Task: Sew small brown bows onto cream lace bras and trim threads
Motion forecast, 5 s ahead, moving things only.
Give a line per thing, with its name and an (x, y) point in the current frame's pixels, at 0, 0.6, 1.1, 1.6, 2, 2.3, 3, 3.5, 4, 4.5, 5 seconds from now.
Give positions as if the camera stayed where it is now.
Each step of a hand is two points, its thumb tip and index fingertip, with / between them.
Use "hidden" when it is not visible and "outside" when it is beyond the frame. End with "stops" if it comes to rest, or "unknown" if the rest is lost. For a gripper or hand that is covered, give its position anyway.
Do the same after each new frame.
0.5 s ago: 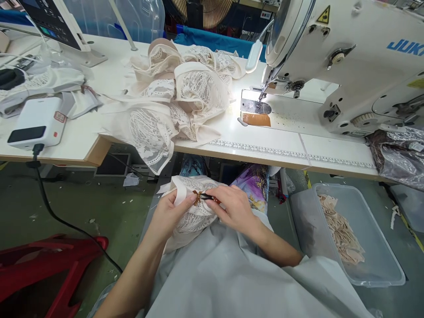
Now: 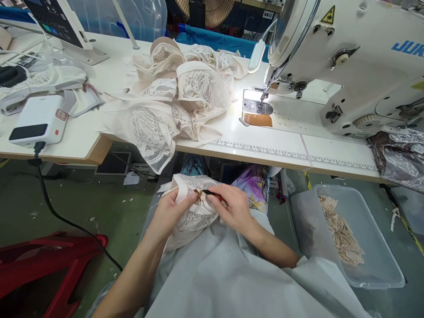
cream lace bra with brown bow: (196, 203) (200, 203) (205, 204) (243, 171) (275, 144) (255, 125) (259, 121) (253, 122) (257, 120) stops
orange and black thread snips: (211, 193) (216, 198) (215, 198) (283, 165) (347, 135) (294, 113) (302, 107) stops
left hand: (200, 192)/(197, 192) (203, 194)/(200, 194) (213, 194)/(208, 196) unknown
right hand: (209, 196)/(205, 193) (208, 199)/(201, 194) (215, 199)/(209, 196) (305, 176)/(288, 169) (318, 134)/(303, 136) (286, 116)/(283, 116) (263, 114)/(259, 115) (257, 116)/(255, 119) (264, 115)/(264, 118) stops

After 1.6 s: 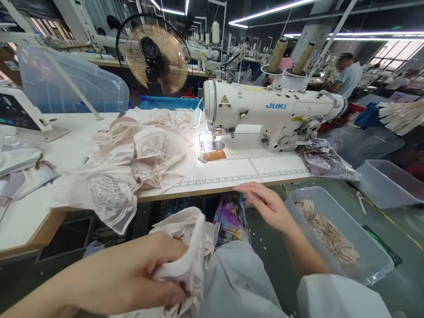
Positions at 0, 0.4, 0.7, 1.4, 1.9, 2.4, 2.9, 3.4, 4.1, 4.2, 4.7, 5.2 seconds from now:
cream lace bra with brown bow: (201, 206) (219, 177) (212, 161) (213, 158) (209, 159) (212, 156) (210, 156) (212, 155) (212, 156) (212, 156) (213, 155) (213, 151)
orange and black thread snips: (231, 192) (263, 159) (238, 145) (243, 140) stops
right hand: (246, 197)/(234, 194) (245, 163)/(242, 164) (234, 149)/(233, 149) (215, 152)/(212, 153) (212, 154)/(211, 156) (218, 152)/(218, 154) (215, 153)/(218, 154) (216, 154)/(218, 154) (216, 153)/(218, 154) (216, 152)/(217, 155) (217, 158)/(215, 156) (218, 155)/(215, 152)

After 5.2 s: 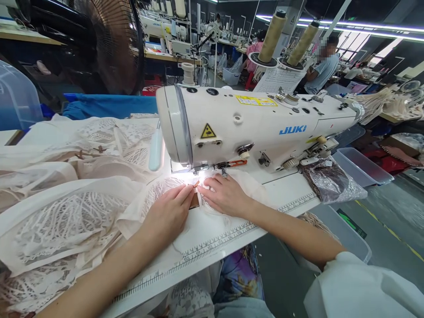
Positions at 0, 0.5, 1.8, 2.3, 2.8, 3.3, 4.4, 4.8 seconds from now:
cream lace bra with brown bow: (197, 189) (195, 179) stops
left hand: (184, 204)/(196, 191) (185, 191)/(195, 180) stops
right hand: (204, 197)/(199, 189) (205, 183)/(200, 179) (205, 182)/(200, 179) stops

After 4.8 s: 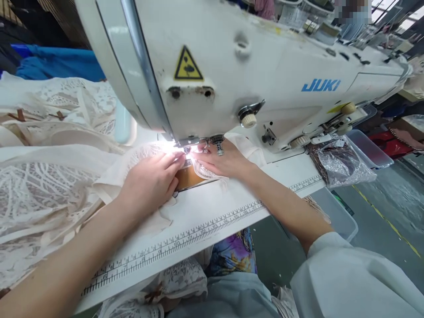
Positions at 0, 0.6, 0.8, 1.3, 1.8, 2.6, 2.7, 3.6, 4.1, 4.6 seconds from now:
right hand: (201, 159)/(195, 157) (195, 149)/(197, 158) (192, 151)/(195, 156) (193, 149)/(194, 156) (195, 150)/(197, 157) (195, 152)/(192, 153) (196, 155)/(192, 153) (200, 159)/(194, 157) stops

